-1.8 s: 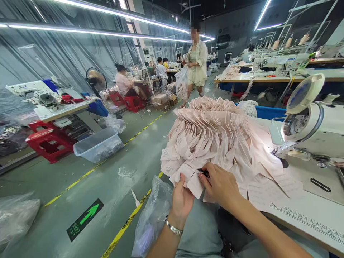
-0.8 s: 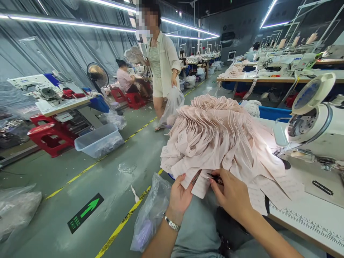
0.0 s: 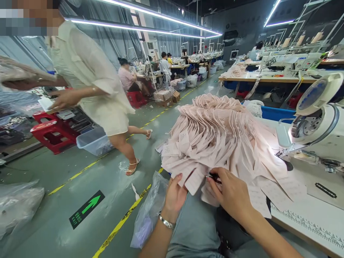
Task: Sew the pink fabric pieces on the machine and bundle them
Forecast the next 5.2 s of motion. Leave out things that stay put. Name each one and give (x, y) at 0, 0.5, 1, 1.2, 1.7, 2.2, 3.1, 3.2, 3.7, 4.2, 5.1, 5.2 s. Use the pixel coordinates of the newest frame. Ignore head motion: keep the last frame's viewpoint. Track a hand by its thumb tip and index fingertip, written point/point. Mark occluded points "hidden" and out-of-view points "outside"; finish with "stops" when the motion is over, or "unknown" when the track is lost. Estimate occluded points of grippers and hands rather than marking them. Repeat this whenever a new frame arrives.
black thread snips: (214, 177) (199, 174) (210, 177) (207, 181) (210, 179) (216, 185) (233, 197) (233, 197) (205, 175) (204, 173) (207, 178) (211, 179)
left hand: (184, 174)/(182, 164) (180, 174)/(183, 164) (185, 176)/(183, 171) (184, 176)/(186, 171) (206, 199)/(205, 187) (206, 187)/(217, 188) (211, 188)/(211, 186) (202, 183)/(198, 175) (183, 172)/(183, 164) (197, 184)/(198, 178) (208, 192)/(205, 183) (199, 186)/(196, 180)
right hand: (210, 176)/(211, 174) (199, 172)/(200, 174) (206, 176)/(207, 174) (204, 179)/(205, 178) (206, 179)/(208, 177) (218, 185)/(213, 183) (236, 197)/(232, 200) (236, 199)/(228, 199) (206, 175)/(203, 174) (202, 171)/(204, 173) (206, 175)/(208, 179) (209, 177)/(210, 178)

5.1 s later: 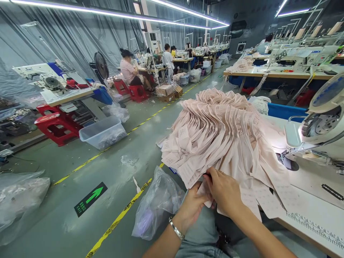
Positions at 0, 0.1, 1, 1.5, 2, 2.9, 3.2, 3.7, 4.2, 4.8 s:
black thread snips: (209, 176) (213, 177) (210, 178) (207, 179) (206, 177) (210, 179) (211, 177) (212, 180) (212, 178) (221, 183)
left hand: (209, 190)/(207, 180) (201, 182)/(197, 176) (197, 182)/(196, 175) (189, 178)/(191, 172) (192, 180)/(194, 173) (191, 178)/(192, 169) (211, 193)/(206, 180) (193, 177)/(193, 169) (213, 195)/(213, 192) (219, 194)/(217, 186)
right hand: (208, 172)/(209, 176) (211, 175)/(212, 175) (209, 176)/(210, 177) (207, 176)/(209, 181) (207, 174)/(209, 180) (210, 176)/(212, 179) (211, 176)/(212, 178) (211, 178)/(212, 180) (212, 176)/(214, 178) (217, 182)/(219, 178)

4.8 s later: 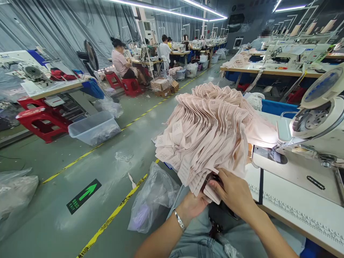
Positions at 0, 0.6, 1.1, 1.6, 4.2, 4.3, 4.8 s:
stack of pink fabric pieces: (208, 132) (208, 134) (208, 135) (207, 135) (167, 219) (160, 227) (166, 211)
black thread snips: (215, 178) (225, 183) (217, 177) (226, 186) hidden hidden hidden
red tie string: hidden hidden hidden hidden (151, 211) (147, 214) (163, 197)
left hand: (213, 188)/(211, 181) (194, 172)/(194, 164) (213, 192)/(211, 184) (199, 175)/(201, 167) outside/(224, 245) (188, 228)/(193, 228) (179, 229)/(171, 222)
right hand: (211, 177)/(213, 173) (226, 184)/(222, 178) (216, 173)/(217, 177) (223, 184)/(224, 181) unknown

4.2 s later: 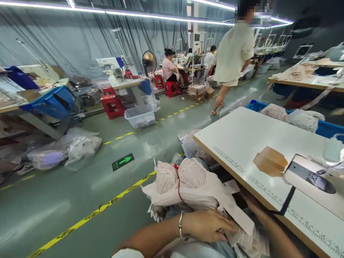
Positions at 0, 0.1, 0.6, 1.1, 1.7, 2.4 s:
stack of pink fabric pieces: (188, 190) (184, 190) (187, 185) (192, 195) (195, 187) (194, 186)
red tie string: (178, 179) (176, 178) (186, 176) (199, 190) (200, 183) (203, 188)
left hand: (224, 237)/(232, 227) (205, 199)/(209, 202) (194, 204)/(188, 196) (200, 203)/(199, 202) (196, 186)/(195, 187) (199, 184)/(203, 189)

